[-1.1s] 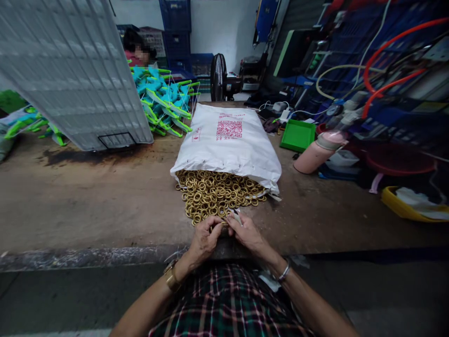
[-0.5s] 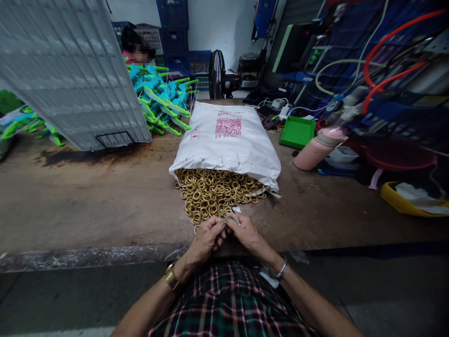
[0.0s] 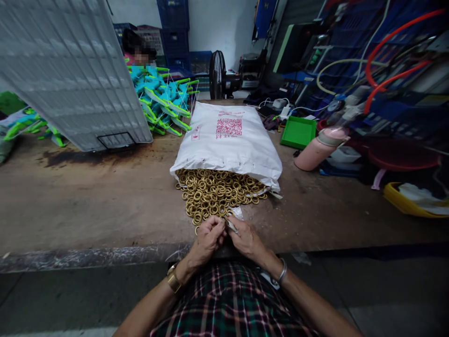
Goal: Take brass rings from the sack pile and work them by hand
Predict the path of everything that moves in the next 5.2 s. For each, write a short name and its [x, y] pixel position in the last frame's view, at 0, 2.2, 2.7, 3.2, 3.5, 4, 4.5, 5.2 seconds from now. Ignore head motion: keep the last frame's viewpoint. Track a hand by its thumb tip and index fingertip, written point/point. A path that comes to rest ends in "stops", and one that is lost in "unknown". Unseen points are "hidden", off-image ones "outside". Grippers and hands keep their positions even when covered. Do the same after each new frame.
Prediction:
small white-handled cutters: [232, 226] hidden hidden hidden [230, 208] [235, 214] [231, 223] [233, 215]
bunch of brass rings: [223, 225] hidden hidden hidden [217, 215] [223, 221] [226, 221] [216, 228]

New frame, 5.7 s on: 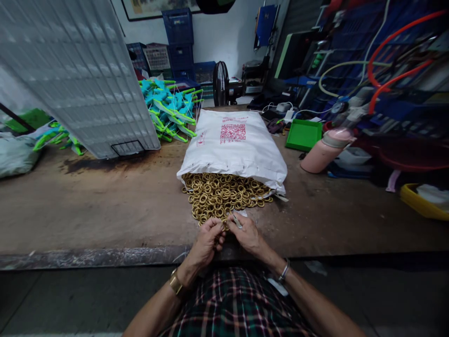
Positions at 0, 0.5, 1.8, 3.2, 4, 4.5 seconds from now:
small white-handled cutters: [237, 221] [239, 218] [229, 230] [235, 209] [232, 217] [230, 223]
bunch of brass rings: [224, 227] [226, 227] [222, 230] [211, 233] [221, 226] [219, 232]
left hand: [223, 222]/[222, 226] [226, 224]/[224, 228] [224, 228]/[222, 234] [215, 220]/[214, 223] [223, 225]/[225, 232] [222, 232]/[220, 238]
right hand: [228, 221]/[229, 227] [228, 219]/[230, 226] [234, 233]/[228, 231] [229, 209]/[227, 211] [223, 216]/[225, 226] [221, 225]/[223, 231]

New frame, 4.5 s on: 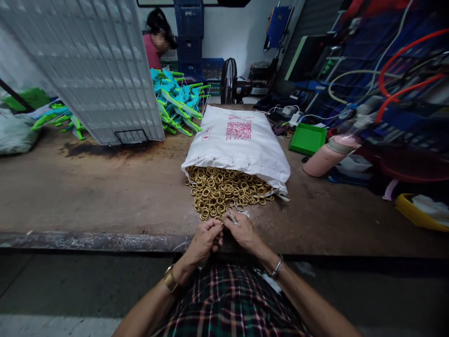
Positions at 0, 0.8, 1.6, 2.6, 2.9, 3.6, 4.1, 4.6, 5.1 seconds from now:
small white-handled cutters: [232, 217] [227, 227] [259, 248] [262, 262] [262, 267] [228, 217] [231, 214] [241, 223] [240, 222]
bunch of brass rings: [221, 225] [221, 225] [207, 261] hidden hidden hidden hidden hidden hidden
left hand: [225, 224]/[222, 230] [222, 224]/[221, 231] [212, 265]/[209, 272] [237, 254]/[236, 255] [237, 268]/[235, 271] [228, 229]/[227, 227] [229, 225]/[228, 224] [230, 221]/[230, 222] [232, 227]/[231, 233]
right hand: [224, 218]/[225, 224] [231, 232]/[224, 233] [258, 251]/[250, 250] unknown

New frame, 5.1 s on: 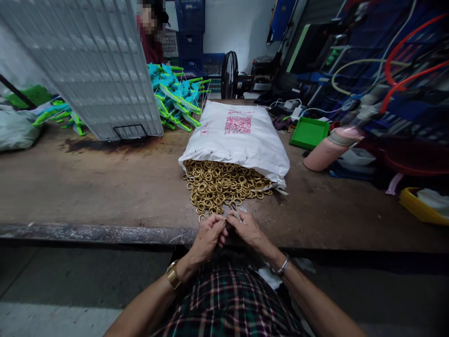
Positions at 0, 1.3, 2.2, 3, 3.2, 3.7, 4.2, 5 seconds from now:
small white-handled cutters: [236, 214] [230, 225] [238, 206] [234, 215] [234, 214] [227, 221] [232, 216] [241, 208]
handful of brass rings: [225, 220] [225, 223] [214, 232] [223, 220] [222, 221] [222, 218] [229, 225] [215, 231]
left hand: [227, 219]/[226, 225] [228, 220]/[225, 227] [219, 217]/[219, 225] [225, 220]/[226, 227] [223, 220]/[222, 227] [223, 217]/[222, 225] [228, 224]/[228, 236] [221, 215]/[221, 218]
right hand: [228, 217]/[229, 224] [236, 232]/[228, 230] [239, 206]/[235, 206] [224, 214]/[227, 226] [224, 214]/[225, 222] [231, 229]/[224, 227] [236, 222]/[230, 220] [237, 207]/[235, 208]

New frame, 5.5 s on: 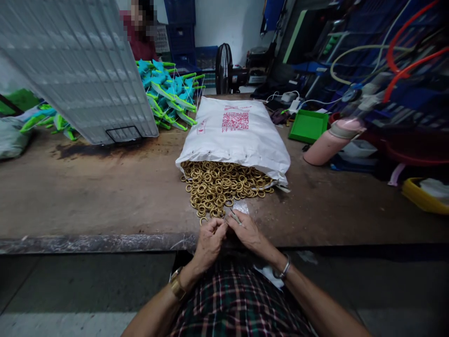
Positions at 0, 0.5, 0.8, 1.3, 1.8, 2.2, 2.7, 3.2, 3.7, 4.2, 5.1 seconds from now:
small white-handled cutters: [235, 216] [237, 221] [230, 226] [235, 205] [233, 201] [242, 205] [248, 202] [244, 207] [240, 211] [232, 222] [229, 218]
handful of brass rings: [224, 222] [225, 224] [223, 224] [218, 234] [213, 238] [217, 222] [223, 213] [231, 217] [228, 221] [225, 221] [208, 241]
left hand: [228, 222]/[226, 231] [225, 220]/[225, 230] [225, 222]/[224, 232] [221, 222]/[222, 231] [216, 219]/[218, 229] [224, 219]/[223, 220] [226, 215]/[231, 211] [230, 216]/[233, 221] [228, 218]/[227, 225] [227, 218]/[224, 224] [213, 222]/[214, 225]
right hand: [228, 216]/[231, 224] [234, 222]/[233, 228] [235, 232]/[227, 231] [236, 208]/[235, 206] [235, 203]/[234, 202] [239, 206]/[235, 205] [239, 204]/[238, 203] [231, 209]/[233, 213] [230, 211]/[229, 220] [236, 229]/[228, 226] [236, 221]/[230, 219]

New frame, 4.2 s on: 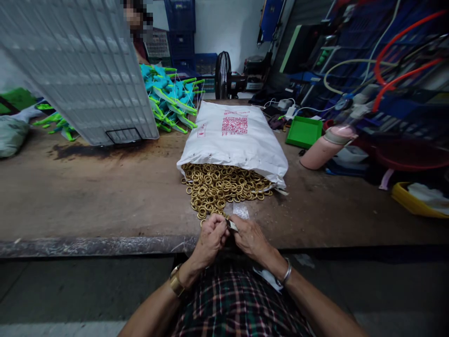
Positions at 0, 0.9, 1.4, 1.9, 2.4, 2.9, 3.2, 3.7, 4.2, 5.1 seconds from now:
small white-handled cutters: [232, 225] [229, 220] [234, 221] [237, 215] [236, 221] [230, 227] [230, 214] [226, 214] [234, 219] [233, 214]
handful of brass rings: [227, 223] [210, 243] [218, 237] [226, 223] [226, 224] [225, 225] [224, 237] [207, 242] [222, 224] [222, 224]
left hand: [228, 219]/[225, 226] [215, 223]/[215, 227] [223, 218]/[224, 225] [228, 221]/[230, 229] [225, 220]/[226, 230] [226, 222]/[225, 234] [221, 232]/[222, 242] [212, 224]/[216, 227] [222, 217]/[222, 219] [222, 222]/[223, 230]
right hand: [237, 231]/[228, 229] [236, 223]/[230, 221] [228, 220]/[225, 221] [228, 215]/[232, 225] [234, 223]/[232, 227] [234, 232]/[226, 230] [233, 220]/[229, 219] [227, 216]/[221, 214] [226, 218]/[227, 225] [225, 216]/[224, 223]

